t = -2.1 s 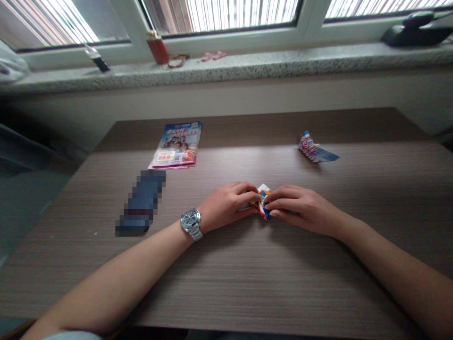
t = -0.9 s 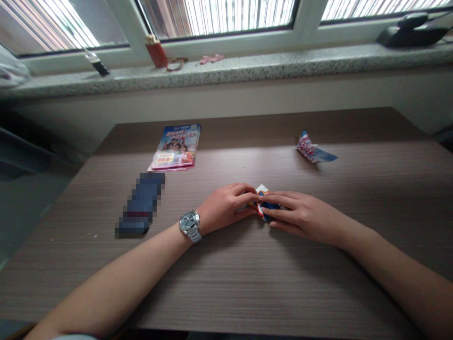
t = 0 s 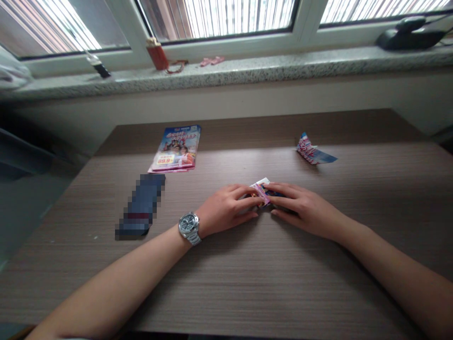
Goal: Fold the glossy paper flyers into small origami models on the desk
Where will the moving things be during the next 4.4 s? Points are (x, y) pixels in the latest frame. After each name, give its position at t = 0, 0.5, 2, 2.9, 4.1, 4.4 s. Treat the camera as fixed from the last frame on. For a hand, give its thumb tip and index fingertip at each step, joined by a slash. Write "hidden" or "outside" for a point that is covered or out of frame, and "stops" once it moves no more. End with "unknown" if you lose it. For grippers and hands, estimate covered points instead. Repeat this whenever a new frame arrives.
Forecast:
left hand: (256, 215)/(265, 202) (258, 223)/(268, 202) (260, 235)/(268, 208) stops
right hand: (276, 212)/(263, 201) (278, 207)/(264, 197) (262, 212)/(254, 184) (262, 211)/(256, 180) (282, 193)/(267, 180) (282, 193)/(266, 180)

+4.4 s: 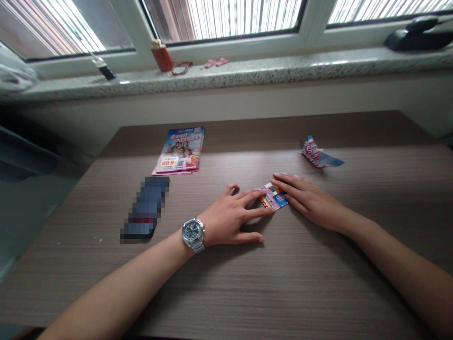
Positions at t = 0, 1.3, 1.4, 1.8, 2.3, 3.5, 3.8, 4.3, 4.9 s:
small colorful folded flyer: (274, 196) (268, 198) (268, 200) (268, 202) (265, 207) stops
right hand: (287, 197)/(271, 183) (285, 211)/(270, 205) (284, 212)/(270, 206) (283, 213)/(271, 208) (279, 218)/(269, 215) (279, 212)/(272, 212) (278, 207)/(274, 208) (275, 201)/(271, 198) (273, 200)/(264, 195)

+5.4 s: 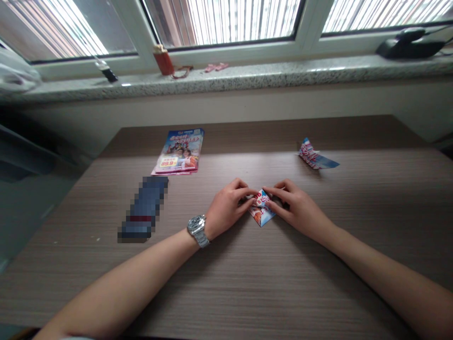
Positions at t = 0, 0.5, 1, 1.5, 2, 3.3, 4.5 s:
left hand: (257, 200)/(261, 195) (261, 205)/(265, 193) (261, 205)/(266, 193) (259, 200)/(262, 198) (261, 200)/(262, 198) (258, 197)/(258, 204) (263, 204)/(261, 209)
right hand: (269, 203)/(263, 190) (273, 201)/(270, 192) (272, 202)/(272, 202) (276, 200)/(274, 202) (277, 199)/(275, 201) (277, 200)/(275, 202) (271, 205)/(269, 210)

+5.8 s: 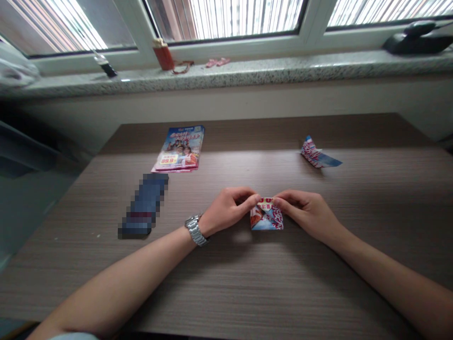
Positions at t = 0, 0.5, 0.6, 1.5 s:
right hand: (274, 202)/(270, 208) (269, 209)/(265, 207) (268, 210)/(266, 209) (266, 213)/(266, 211)

